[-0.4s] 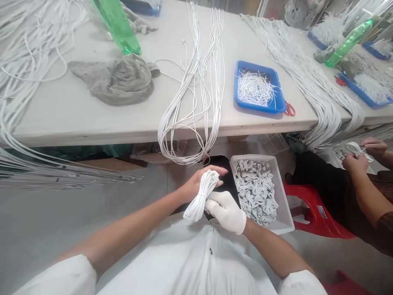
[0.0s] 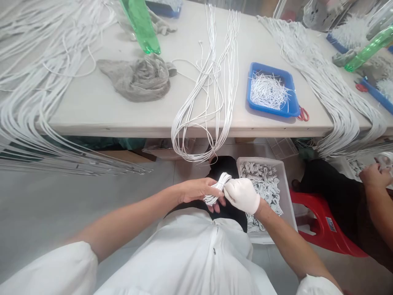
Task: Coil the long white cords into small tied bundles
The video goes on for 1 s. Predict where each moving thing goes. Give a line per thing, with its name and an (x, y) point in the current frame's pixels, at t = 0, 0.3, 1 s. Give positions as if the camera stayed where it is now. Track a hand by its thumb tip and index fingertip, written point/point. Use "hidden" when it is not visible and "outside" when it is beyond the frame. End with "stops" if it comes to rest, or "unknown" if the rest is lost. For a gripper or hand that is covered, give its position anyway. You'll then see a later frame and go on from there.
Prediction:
white cord: (217, 189) (222, 177) (222, 183)
left hand: (223, 198)/(226, 197) (227, 190)/(224, 187) (227, 195)/(226, 190)

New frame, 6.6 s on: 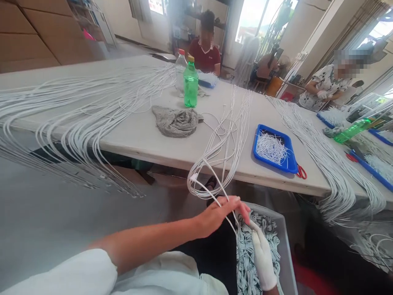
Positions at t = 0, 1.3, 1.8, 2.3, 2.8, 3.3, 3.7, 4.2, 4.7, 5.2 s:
white cord: (230, 209) (232, 223) (215, 233) (218, 232) (215, 238) (221, 245) (222, 244) (239, 221) (242, 236) (230, 208)
left hand: (238, 196)/(246, 221) (213, 219)/(216, 224) (216, 198)/(221, 206) (220, 219)/(223, 210) (217, 254)/(208, 251) (228, 249)/(216, 277) (225, 263)/(227, 269) (237, 232)/(234, 245) (239, 237)/(248, 253) (235, 218)/(245, 219)

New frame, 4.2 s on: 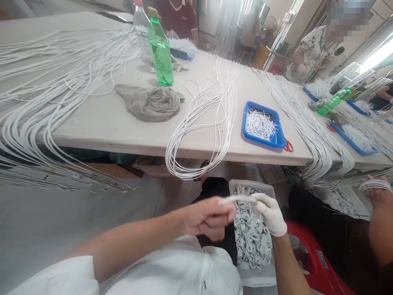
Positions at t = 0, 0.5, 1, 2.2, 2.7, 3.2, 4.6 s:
white cord: (233, 199) (237, 211) (223, 189) (211, 187) (208, 187) (198, 169) (228, 200)
left hand: (231, 209)/(230, 221) (234, 213)/(243, 225) (229, 197)/(238, 197) (213, 192)/(222, 195) (211, 192)/(221, 197) unknown
right hand: (250, 204)/(243, 202) (275, 205)/(271, 201) (239, 225)/(235, 224) (239, 196)/(234, 196) (262, 197)/(257, 194) (245, 209)/(238, 208) (245, 206)/(243, 199)

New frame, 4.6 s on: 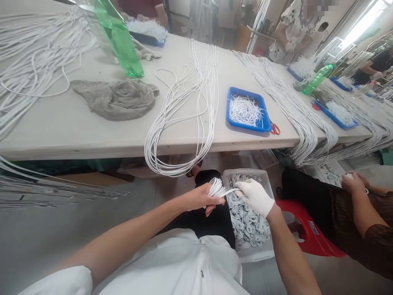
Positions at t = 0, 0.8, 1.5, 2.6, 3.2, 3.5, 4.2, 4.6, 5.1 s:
white cord: (216, 190) (217, 196) (218, 201) (221, 195) (215, 203) (213, 206) (205, 203) (205, 199) (208, 201)
left hand: (225, 203)/(216, 211) (223, 196)/(224, 206) (223, 213)/(213, 216) (223, 203)/(221, 197) (215, 218)/(221, 221) (217, 224)/(227, 222) (221, 215)/(217, 209) (218, 207)/(215, 204) (218, 216)/(217, 207)
right hand: (235, 193)/(232, 187) (224, 197)/(216, 182) (225, 206)/(216, 183) (230, 193)/(224, 184) (218, 196)/(214, 185) (217, 198)/(210, 185) (212, 193)/(203, 181) (217, 193)/(218, 198) (213, 191)/(215, 195)

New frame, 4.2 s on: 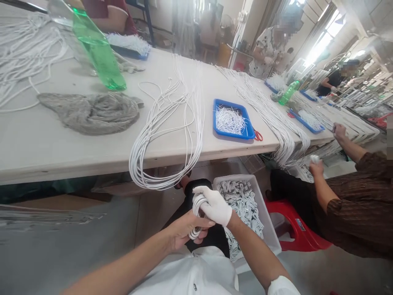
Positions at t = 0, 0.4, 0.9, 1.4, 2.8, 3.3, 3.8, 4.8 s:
white cord: (198, 213) (197, 209) (201, 211) (201, 214) (201, 214) (199, 198) (199, 201) (202, 205)
left hand: (214, 223)/(210, 219) (211, 216)/(208, 214) (212, 225)/(210, 217) (212, 224)/(212, 222) (216, 212)/(210, 217) (210, 197)/(206, 204) (211, 203)/(205, 206) (207, 215)/(200, 213)
right hand: (205, 203)/(195, 191) (210, 202)/(211, 207) (205, 200)/(208, 204) (208, 201)/(200, 193) (205, 192)/(206, 202) (202, 210)/(203, 204) (199, 219)/(198, 219) (206, 195)/(201, 194)

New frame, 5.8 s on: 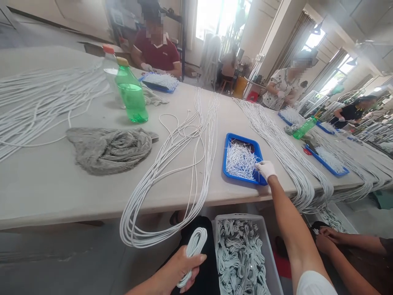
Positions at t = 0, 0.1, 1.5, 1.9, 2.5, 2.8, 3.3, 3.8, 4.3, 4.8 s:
white cord: (193, 254) (193, 253) outside (218, 249) (217, 261) (211, 287) (209, 256) (210, 270) (214, 279) (207, 264)
white twist tie: (256, 167) (259, 167) (229, 274) (227, 256) (224, 270) (220, 267) (214, 263) (214, 277) (214, 273) (214, 270)
left hand: (208, 253)/(196, 260) (207, 251)/(195, 258) outside (230, 251)/(225, 256) (229, 261)/(224, 273) outside (221, 257)/(213, 267) outside/(209, 290) outside/(210, 294) (219, 275)/(205, 284)
right hand: (255, 163)/(257, 167) (258, 162)/(259, 166) (229, 252)/(230, 263) (235, 256)/(234, 273) (230, 262)/(228, 280) (224, 250)/(217, 256) (212, 275)/(220, 263) (218, 276)/(226, 293) (242, 258)/(230, 243) (218, 270)/(220, 263)

